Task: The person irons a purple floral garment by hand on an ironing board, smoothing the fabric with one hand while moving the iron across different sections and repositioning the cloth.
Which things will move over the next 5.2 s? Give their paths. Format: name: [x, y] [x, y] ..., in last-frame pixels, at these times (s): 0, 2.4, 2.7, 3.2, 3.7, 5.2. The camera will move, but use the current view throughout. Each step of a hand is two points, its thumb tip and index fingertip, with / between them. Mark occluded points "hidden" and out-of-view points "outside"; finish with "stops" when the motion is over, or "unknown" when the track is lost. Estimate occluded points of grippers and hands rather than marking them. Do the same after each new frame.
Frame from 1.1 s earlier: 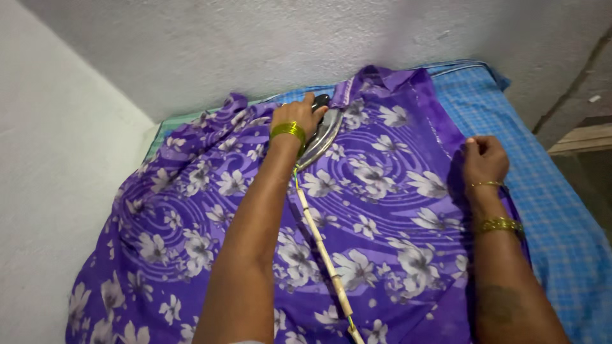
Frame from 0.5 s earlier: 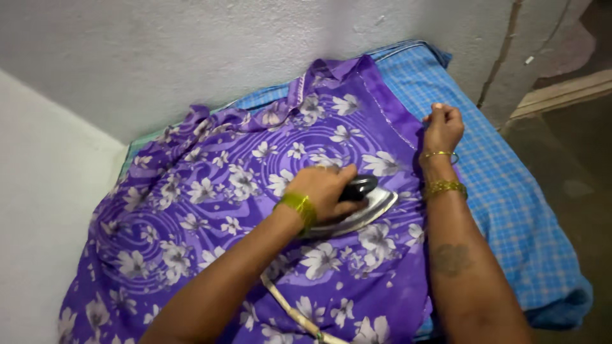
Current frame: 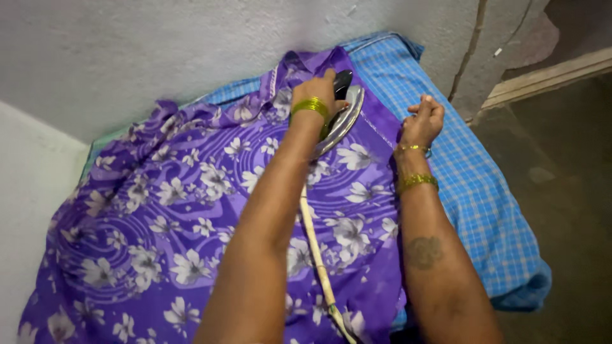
steel clothes iron with black handle: [337, 113] [145, 213] [212, 275] [250, 189] [251, 151] [356, 203]
left hand: [347, 107]/[328, 84] [156, 208]/[127, 187] [218, 270]/[201, 257] [262, 183]/[242, 165] [260, 143]/[238, 124] [357, 201]/[350, 176]
right hand: [427, 97]/[422, 101] [410, 122]/[408, 124] [415, 119]/[414, 120] [415, 115]/[414, 115] [414, 108]/[415, 111] [436, 96]/[428, 102]

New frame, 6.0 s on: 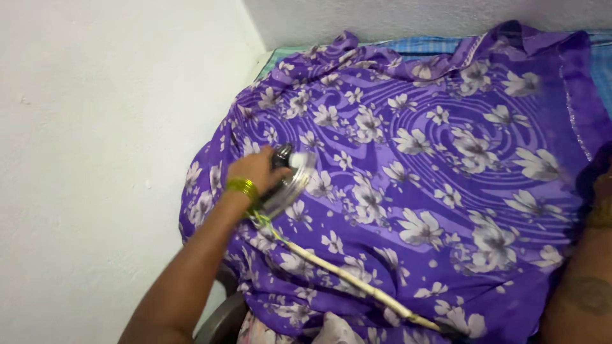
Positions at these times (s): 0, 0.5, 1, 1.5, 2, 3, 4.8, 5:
steel clothes iron with black handle: [283, 182] [273, 178] [304, 106] [311, 96] [371, 164] [422, 133] [308, 190] [269, 175]
left hand: [291, 172]/[270, 161] [282, 174]/[265, 157] [314, 102]/[296, 85] [319, 86]/[302, 65] [382, 169]/[371, 143] [438, 128]/[426, 103] [312, 165]/[295, 166] [273, 148]/[259, 149]
right hand: [605, 135]/[603, 143] [607, 139]/[599, 146] outside/[602, 150] [608, 141]/[608, 140] outside outside [593, 127]/[594, 127] unknown

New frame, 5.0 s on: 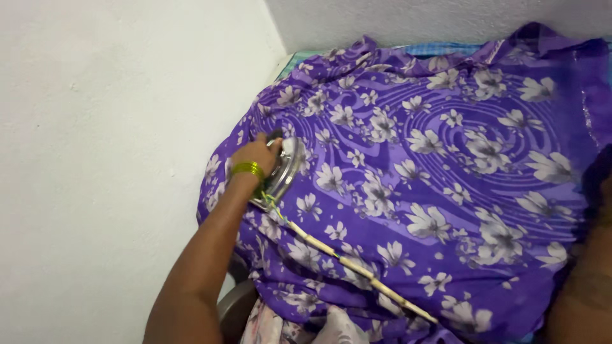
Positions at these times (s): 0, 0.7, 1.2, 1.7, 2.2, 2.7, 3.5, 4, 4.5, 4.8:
steel clothes iron with black handle: [277, 168] [391, 205] [406, 183] [450, 269] [467, 211] [599, 206] [591, 173] [574, 144] [383, 132] [316, 162]
left hand: [283, 142]/[269, 143] [402, 209]/[386, 180] [424, 163]/[410, 143] [462, 220]/[461, 231] [310, 180]/[299, 156] [280, 158]/[269, 140] [303, 140]/[297, 120] [302, 134]/[294, 115] [294, 133]/[290, 116] [290, 132]/[291, 117]

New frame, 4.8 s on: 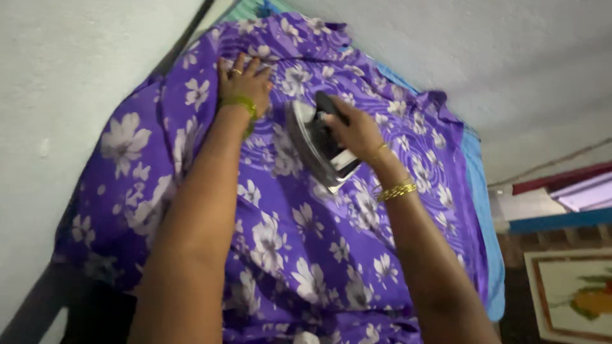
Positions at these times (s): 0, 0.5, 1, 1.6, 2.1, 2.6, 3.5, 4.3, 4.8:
steel clothes iron with black handle: [323, 141] [371, 229] [481, 270] [473, 214] [473, 219] [465, 245] [475, 207] [452, 213] [378, 212]
left hand: [268, 85]/[269, 66] [261, 90]/[260, 65] [260, 92]/[258, 68] [261, 96]/[259, 70] [260, 92]/[255, 66] [259, 95]/[254, 69] [251, 89]/[246, 68] [258, 91]/[254, 63] [262, 90]/[254, 65]
right hand: [327, 120]/[329, 97] [383, 218]/[393, 193] [497, 253]/[506, 245] [487, 195]/[495, 190] [487, 204]/[492, 195] [479, 234]/[484, 218] [487, 191]/[492, 184] [463, 193]/[465, 185] [385, 194]/[391, 174]

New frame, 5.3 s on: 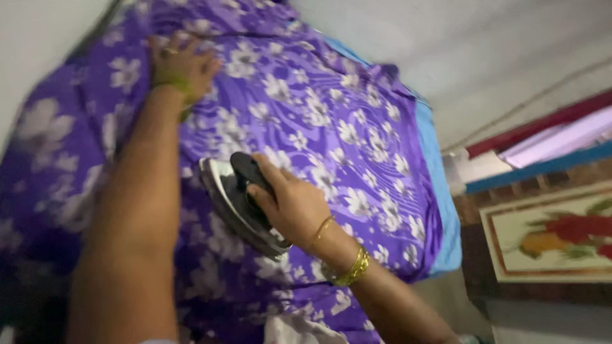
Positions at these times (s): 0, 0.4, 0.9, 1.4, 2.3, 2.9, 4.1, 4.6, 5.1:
steel clothes iron with black handle: [247, 204] [387, 223] [411, 162] [406, 137] [229, 143] [385, 179] [221, 147] [340, 101] [428, 188]
left hand: [219, 64]/[214, 49] [222, 75]/[217, 48] [232, 81]/[226, 52] [238, 87]/[233, 56] [201, 15]/[230, 28] [214, 31]/[223, 46] [173, 1]/[216, 15] [225, 66]/[218, 49] [230, 74]/[223, 45]
right hand: [256, 190]/[261, 152] [398, 208]/[407, 189] [421, 141]/[429, 138] [415, 115]/[422, 112] [227, 113]/[236, 83] [398, 157]/[405, 148] [224, 127]/[230, 92] [345, 74]/[354, 68] [438, 169]/[445, 165]

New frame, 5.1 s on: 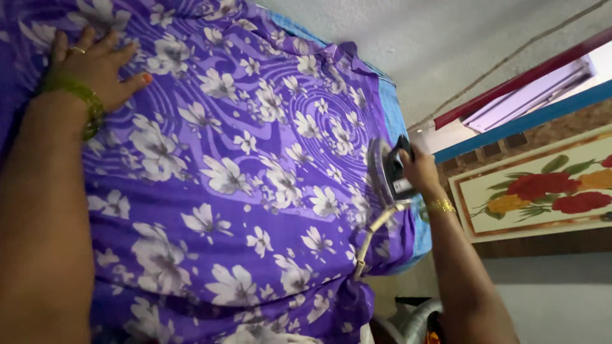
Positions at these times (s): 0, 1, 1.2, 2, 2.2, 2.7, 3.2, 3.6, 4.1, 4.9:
steel clothes iron with black handle: [393, 172] [284, 147] [234, 181] [385, 175] [381, 142] [362, 129] [234, 183] [120, 116] [289, 91] [295, 162]
left hand: [148, 78]/[132, 41] [143, 75]/[127, 36] [145, 76]/[127, 36] [142, 76]/[129, 38] [144, 77]/[131, 39] [143, 74]/[127, 36] [82, 0]/[111, 20] outside outside/[85, 3] [71, 2]/[105, 43]
right hand: [400, 152]/[407, 146] [288, 128]/[290, 102] [240, 165]/[241, 130] [390, 155]/[398, 145] [387, 121]/[394, 116] [367, 108]/[371, 100] [239, 164]/[234, 127] [99, 75]/[106, 37] [289, 61]/[302, 54] [293, 134]/[302, 111]

